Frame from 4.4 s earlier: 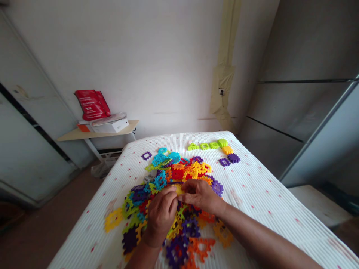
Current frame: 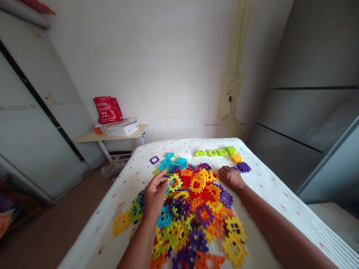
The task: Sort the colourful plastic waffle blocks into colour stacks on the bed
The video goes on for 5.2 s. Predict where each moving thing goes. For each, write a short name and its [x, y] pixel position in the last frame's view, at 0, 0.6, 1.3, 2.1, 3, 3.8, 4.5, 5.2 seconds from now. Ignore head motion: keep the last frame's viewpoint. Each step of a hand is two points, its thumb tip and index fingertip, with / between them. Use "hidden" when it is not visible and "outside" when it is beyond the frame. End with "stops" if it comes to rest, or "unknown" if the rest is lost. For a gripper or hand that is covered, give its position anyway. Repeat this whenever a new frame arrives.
lime green open-frame block: [174, 182] [174, 181] [177, 182] [213, 151] stops
left hand: [169, 180]/[167, 172] [170, 179]/[168, 180] [172, 178]/[169, 181] [148, 194]/[143, 189] [147, 195]/[144, 189] [160, 175]/[163, 171] [161, 172]/[162, 174] [161, 180]/[160, 178]
right hand: [219, 172]/[221, 177] [219, 170]/[218, 173] [175, 192]/[180, 184] [212, 153]/[217, 151] [209, 154]/[213, 153] [215, 174]/[218, 178] stops

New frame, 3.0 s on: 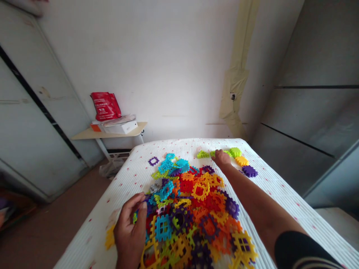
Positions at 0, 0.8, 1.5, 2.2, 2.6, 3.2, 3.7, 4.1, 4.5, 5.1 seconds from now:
lime green window block: hidden hidden hidden [166, 181] [172, 189] [177, 191] [182, 189] [228, 153] stops
left hand: [145, 204]/[141, 196] [160, 178]/[163, 173] [161, 175]/[161, 177] [160, 186]/[159, 183] [164, 193]/[161, 181] [175, 197]/[167, 192] [178, 198]/[170, 193] [168, 195]/[160, 187] stops
right hand: [213, 156]/[216, 155] [219, 178]/[222, 183] [218, 179]/[220, 183] [219, 176]/[222, 181] [209, 182]/[206, 179] [181, 210]/[181, 193] [189, 198]/[187, 185] [229, 157]/[230, 157] [226, 155]/[228, 155] [225, 155]/[227, 156]

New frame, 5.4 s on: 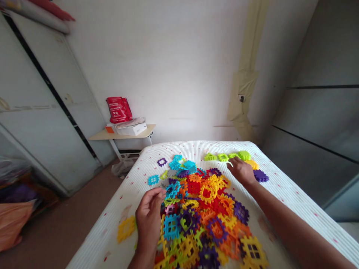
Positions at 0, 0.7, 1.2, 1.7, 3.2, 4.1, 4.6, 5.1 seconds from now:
small lime green waffle block: hidden hidden hidden [181, 183] [201, 208] [198, 197] [210, 154] [211, 155]
left hand: [161, 193]/[160, 190] [178, 180]/[180, 179] [178, 183]/[182, 179] [175, 183]/[179, 181] [194, 210]/[198, 212] [191, 206]/[191, 199] [185, 203]/[186, 198] [185, 202]/[186, 197]
right hand: [229, 163]/[230, 164] [231, 187]/[233, 192] [231, 186]/[233, 192] [231, 186]/[232, 191] [205, 212]/[204, 208] [210, 192]/[207, 195] [218, 156]/[214, 154] [217, 156]/[214, 155]

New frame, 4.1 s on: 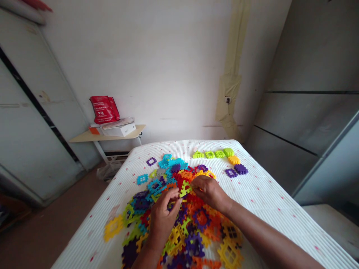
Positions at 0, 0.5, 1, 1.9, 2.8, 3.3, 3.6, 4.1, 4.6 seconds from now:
small lime green waffle block: [184, 190] [198, 152] stops
lime green open-frame block: hidden hidden hidden hidden [170, 160] [174, 162] [169, 179] [169, 185] [172, 186]
left hand: [178, 199]/[178, 193] [172, 197]/[173, 192] [172, 196]/[174, 192] [167, 194]/[169, 190] [161, 192]/[164, 189] [162, 192]/[164, 188] [165, 193]/[167, 190] [164, 191]/[163, 192] [168, 192]/[167, 192]
right hand: [196, 185]/[193, 188] [205, 154]/[201, 152] [204, 153]/[201, 153] [182, 153]/[180, 153] [175, 163]/[175, 160] [175, 165]/[179, 161] [174, 179]/[180, 176] [176, 192]/[171, 178] [170, 197]/[172, 176]

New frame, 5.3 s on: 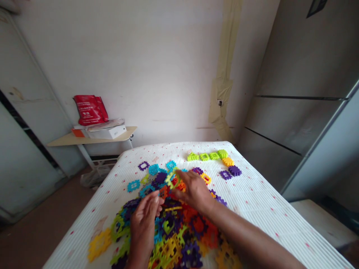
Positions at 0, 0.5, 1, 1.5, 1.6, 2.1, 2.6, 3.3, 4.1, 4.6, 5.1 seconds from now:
lime green open-frame block: [173, 179] [189, 169] [198, 162] [205, 157] stops
solid turquoise waffle block: hidden [183, 172] [183, 172] [183, 172] [183, 172] [183, 172] [183, 172] [183, 172] [183, 172] [179, 177] [176, 182]

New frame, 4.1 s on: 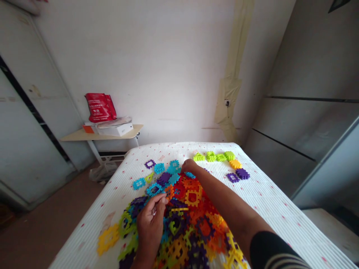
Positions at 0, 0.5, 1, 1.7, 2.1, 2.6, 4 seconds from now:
solid lime green waffle block: hidden hidden [186, 179] [178, 197] [180, 201] [185, 209] [177, 190]
solid turquoise waffle block: [190, 175] [186, 179] [183, 183] [182, 209] [178, 216] [184, 228] outside
left hand: [165, 199]/[166, 197] [165, 199]/[166, 197] [167, 199]/[167, 196] [168, 199]/[167, 191] [170, 201]/[171, 193] [178, 210]/[183, 205] [180, 207]/[172, 186]
right hand: [181, 174]/[183, 171] [184, 174]/[182, 170] [189, 186]/[188, 184] [191, 206]/[188, 208] [189, 215]/[191, 216] [186, 216]/[195, 215] [189, 202]/[191, 203]

